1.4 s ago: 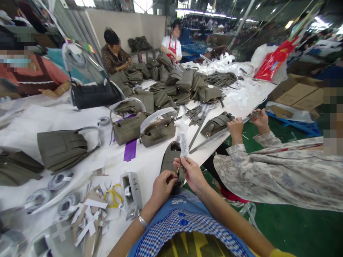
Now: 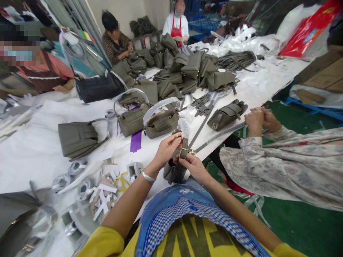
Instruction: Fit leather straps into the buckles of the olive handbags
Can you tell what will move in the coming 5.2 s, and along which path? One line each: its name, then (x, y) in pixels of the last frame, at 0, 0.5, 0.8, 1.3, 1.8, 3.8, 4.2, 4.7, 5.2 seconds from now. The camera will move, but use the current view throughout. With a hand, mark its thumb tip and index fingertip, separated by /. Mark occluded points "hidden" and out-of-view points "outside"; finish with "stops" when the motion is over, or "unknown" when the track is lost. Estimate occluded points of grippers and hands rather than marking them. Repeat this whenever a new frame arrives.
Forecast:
olive handbag with buckled strap: (175, 166) (179, 156) (183, 163) (182, 161) (180, 151) (181, 143) (168, 152) (124, 158) (18, 148)
left hand: (181, 141)/(184, 135) (182, 150)/(184, 144) (186, 160)/(188, 156) (183, 150)/(181, 146) (181, 141)/(181, 140) (180, 140)/(178, 138) (164, 139)/(164, 127) (82, 131)/(91, 129) (1, 130)/(1, 129)
right hand: (180, 158)/(177, 156) (188, 145)/(185, 145) (194, 137)/(187, 137) (187, 153)/(184, 147) (186, 139)/(182, 135) (180, 138)/(182, 136) (169, 134)/(165, 131) (148, 120)/(149, 113) (165, 110)/(166, 110)

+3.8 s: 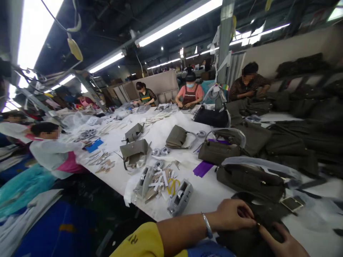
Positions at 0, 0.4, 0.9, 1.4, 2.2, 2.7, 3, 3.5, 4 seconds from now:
olive handbag with buckled strap: (257, 228) (229, 215) (190, 175) (161, 129) stops
pair of olive handbags with wrapped handles: (237, 166) (237, 166) (237, 166) (237, 166) (228, 159) (221, 142) (218, 134) (213, 121) (213, 121)
olive handbag with gold buckle: (255, 140) (255, 140) (255, 140) (255, 140) (255, 140) (255, 140) (255, 140) (247, 137) (267, 165)
left hand: (258, 226)/(256, 218) (236, 201)/(245, 191) (188, 145)/(191, 145) (165, 123)/(165, 121) (236, 158)/(236, 159) unknown
right hand: (260, 221)/(266, 224) (246, 204)/(242, 195) (232, 171)/(237, 164) (261, 172)/(263, 173) (238, 147)/(239, 156) (233, 148)/(228, 150) (243, 161)/(237, 162) (252, 186)/(245, 184) (267, 182)/(302, 185)

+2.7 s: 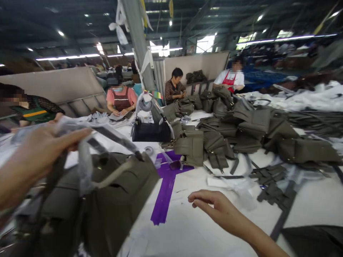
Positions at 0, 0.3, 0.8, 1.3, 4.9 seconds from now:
pair of olive handbags with wrapped handles: (158, 170) (145, 158) (129, 143) stops
olive handbag with gold buckle: (189, 146) (189, 146) (191, 147) (228, 202) (215, 254)
right hand: (196, 201)/(190, 203) (207, 201)/(202, 203) (222, 223)/(215, 223) (239, 223)/(255, 199) outside

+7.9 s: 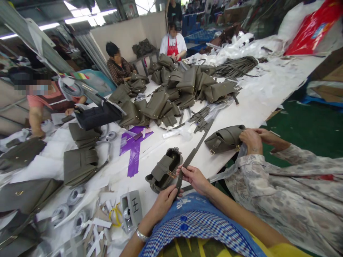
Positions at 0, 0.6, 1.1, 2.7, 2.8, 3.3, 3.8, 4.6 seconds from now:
olive handbag with gold buckle: (165, 170) (165, 170) (165, 170) (166, 168) (170, 169) (171, 172) (172, 174) (171, 178)
plastic-wrapped olive leather strap: (177, 186) (171, 181) (177, 185) hidden (171, 182) (175, 160) (178, 160) (180, 164)
left hand: (175, 188)/(179, 184) (168, 191)/(165, 184) (171, 185)/(172, 186) (164, 166)/(160, 154) (167, 169)/(163, 155) (170, 161)/(171, 162) (175, 159)/(173, 164) (180, 162)/(178, 166)
right hand: (184, 166)/(180, 165) (187, 151)/(184, 151) (188, 156)/(185, 156) unknown

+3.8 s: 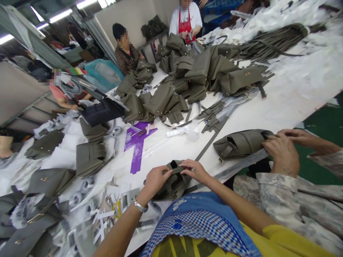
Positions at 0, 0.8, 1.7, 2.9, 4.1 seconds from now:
plastic-wrapped olive leather strap: (176, 171) (178, 175) (178, 174) (180, 177) (180, 180)
left hand: (172, 170)/(170, 174) (179, 173)/(176, 176) (179, 173)/(176, 172) (184, 182)/(183, 168) (183, 183)/(182, 174)
right hand: (181, 173)/(179, 167) (180, 178)/(179, 173) (183, 177)/(179, 170) (185, 179)/(183, 172) (185, 176)/(184, 176)

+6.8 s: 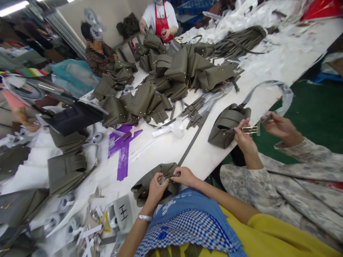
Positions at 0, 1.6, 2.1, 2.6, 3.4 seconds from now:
olive handbag with gold buckle: (155, 185) (147, 201) (140, 220) (115, 244) (145, 195)
plastic-wrapped olive leather strap: (165, 178) (152, 200) (150, 230) (180, 223) (188, 182)
right hand: (172, 179)/(174, 178) (162, 195)/(164, 202) (150, 222)/(170, 222) outside/(107, 246) (145, 196)/(148, 199)

